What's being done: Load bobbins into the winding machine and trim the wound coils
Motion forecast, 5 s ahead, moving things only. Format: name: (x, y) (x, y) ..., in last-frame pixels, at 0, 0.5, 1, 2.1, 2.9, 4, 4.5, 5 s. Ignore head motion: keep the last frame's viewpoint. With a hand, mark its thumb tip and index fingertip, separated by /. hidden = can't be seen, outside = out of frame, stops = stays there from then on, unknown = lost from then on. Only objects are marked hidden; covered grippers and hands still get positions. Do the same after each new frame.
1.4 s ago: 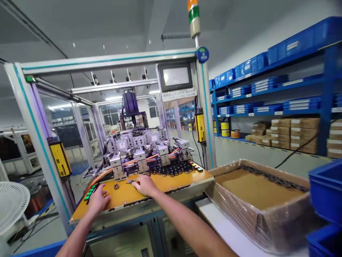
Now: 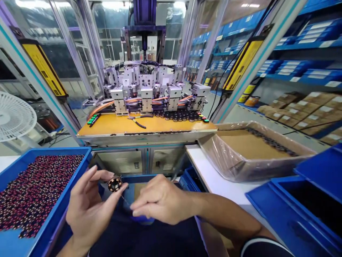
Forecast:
copper-wound stator coil: (115, 184) (127, 191) (129, 194) (134, 202) (137, 209) (138, 208) (135, 213) (130, 215)
left hand: (122, 185)/(94, 165) (130, 193)/(111, 171) (131, 198)/(116, 174) (135, 204)/(133, 193) (138, 211)/(139, 196) (141, 209)/(137, 198) (137, 213)/(135, 201) (131, 224)/(133, 203)
right hand: (131, 217)/(131, 221) (131, 198)/(137, 188) (135, 191)/(141, 192) (136, 185)/(145, 188) (142, 200)/(145, 201) (142, 198)/(144, 201) (142, 203)/(142, 209) (138, 209)/(139, 214)

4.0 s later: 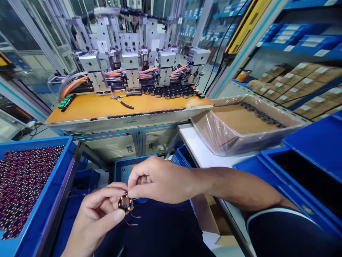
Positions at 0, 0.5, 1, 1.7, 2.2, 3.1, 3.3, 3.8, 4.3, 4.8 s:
copper-wound stator coil: (126, 203) (121, 210) (115, 215) (111, 223) (113, 214) (116, 201) (122, 210) (117, 206) (115, 218) (107, 205)
left hand: (126, 208)/(122, 194) (120, 217)/(119, 200) (115, 227)/(117, 202) (103, 240)/(120, 211) (111, 227)/(120, 205) (119, 217)/(115, 205) (112, 243)/(104, 233) (119, 218)/(122, 202) (102, 221)/(120, 205) (97, 232)/(93, 213)
right hand: (128, 194)/(131, 197) (129, 199)/(128, 207) (123, 208)/(124, 214) (120, 221)/(121, 213) (120, 215)/(121, 211) (130, 198)/(128, 202) (136, 197)/(129, 206) (125, 205)/(124, 212) (121, 209)/(121, 214) (118, 195)/(120, 200)

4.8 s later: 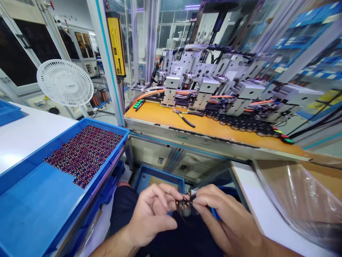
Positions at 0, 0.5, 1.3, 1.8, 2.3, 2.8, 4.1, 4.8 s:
copper-wound stator coil: (184, 206) (181, 202) (179, 194) (179, 195) (179, 196) (183, 190) (182, 195) (168, 188)
left hand: (179, 226)/(166, 205) (185, 217)/(178, 205) (175, 203)/(172, 197) (174, 200)/(171, 189) (175, 201)/(173, 191) (176, 202)/(173, 184) (179, 202)/(187, 196) (163, 196)/(172, 195)
right hand: (198, 204)/(196, 209) (200, 205)/(195, 209) (196, 196)/(195, 204) (190, 202)/(193, 207) (192, 208)/(178, 200) (193, 198)/(192, 191) (212, 210)/(204, 201) (186, 118)/(188, 111)

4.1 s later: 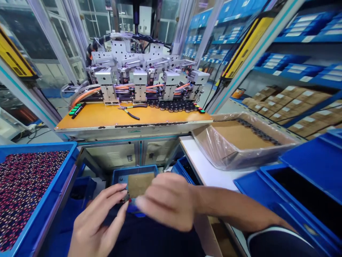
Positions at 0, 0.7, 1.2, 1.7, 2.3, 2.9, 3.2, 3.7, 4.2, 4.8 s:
copper-wound stator coil: (125, 198) (108, 200) (92, 198) (103, 194) (100, 200) (103, 202) (106, 201) (106, 204) (107, 202) outside
green and black wire cutters: (129, 112) (126, 109) (135, 121) (142, 207) (134, 212) (140, 206) (139, 212) (134, 216) (135, 211) (116, 116)
left hand: (124, 206)/(128, 197) (106, 210)/(110, 206) (89, 209)/(89, 204) (101, 205)/(102, 200) (99, 211)/(101, 205) (101, 214)/(94, 211) (103, 215)/(83, 214) (101, 221)/(85, 217) (102, 218)/(89, 212) outside
right hand: (143, 201)/(138, 195) (127, 116)/(128, 109) (137, 129)/(136, 121) (153, 238)/(129, 214) (146, 244)/(134, 234) (150, 234)/(136, 223) (151, 243)/(133, 233) (144, 249)/(133, 238) (148, 236)/(140, 233) (116, 121)/(116, 114)

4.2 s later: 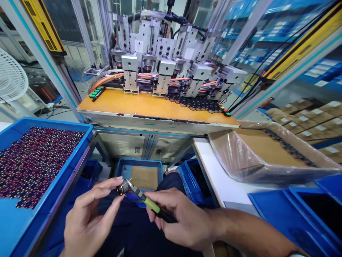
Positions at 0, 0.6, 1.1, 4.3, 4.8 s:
copper-wound stator coil: (123, 188) (46, 237) (2, 217) hidden hidden
green and black wire cutters: (149, 202) (134, 103) (124, 107) hidden hidden
left hand: (116, 201)/(108, 194) (37, 241)/(49, 225) (7, 209)/(7, 209) (307, 132)/(303, 127) outside
right hand: (163, 229)/(155, 224) (134, 109)/(134, 102) (132, 119)/(127, 108) unknown

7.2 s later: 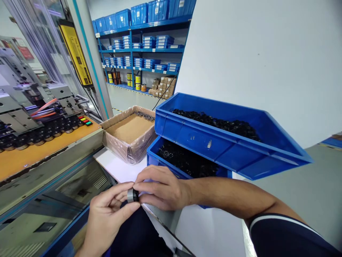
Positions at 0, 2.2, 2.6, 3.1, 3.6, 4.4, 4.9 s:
silver metal stator core: (131, 196) (98, 203) (120, 203) (120, 204) (126, 206) (127, 200) (126, 199)
black plastic bobbin cap: (136, 196) (103, 203) (117, 204) (117, 205) hidden hidden hidden
black plastic bobbin cap: hidden (152, 119) (125, 202) (126, 202) (129, 203) (128, 195) (130, 196)
left hand: (138, 202)/(133, 183) (109, 209)/(105, 193) (131, 207)/(123, 191) (132, 206)/(122, 193) (135, 208)/(124, 194) (122, 199)/(123, 185) (123, 201)/(124, 196)
right hand: (138, 200)/(135, 191) (143, 118)/(148, 120) (126, 202)/(125, 199) (129, 208)/(126, 198) (133, 216)/(127, 196) (130, 203)/(126, 194) (130, 203)/(127, 195)

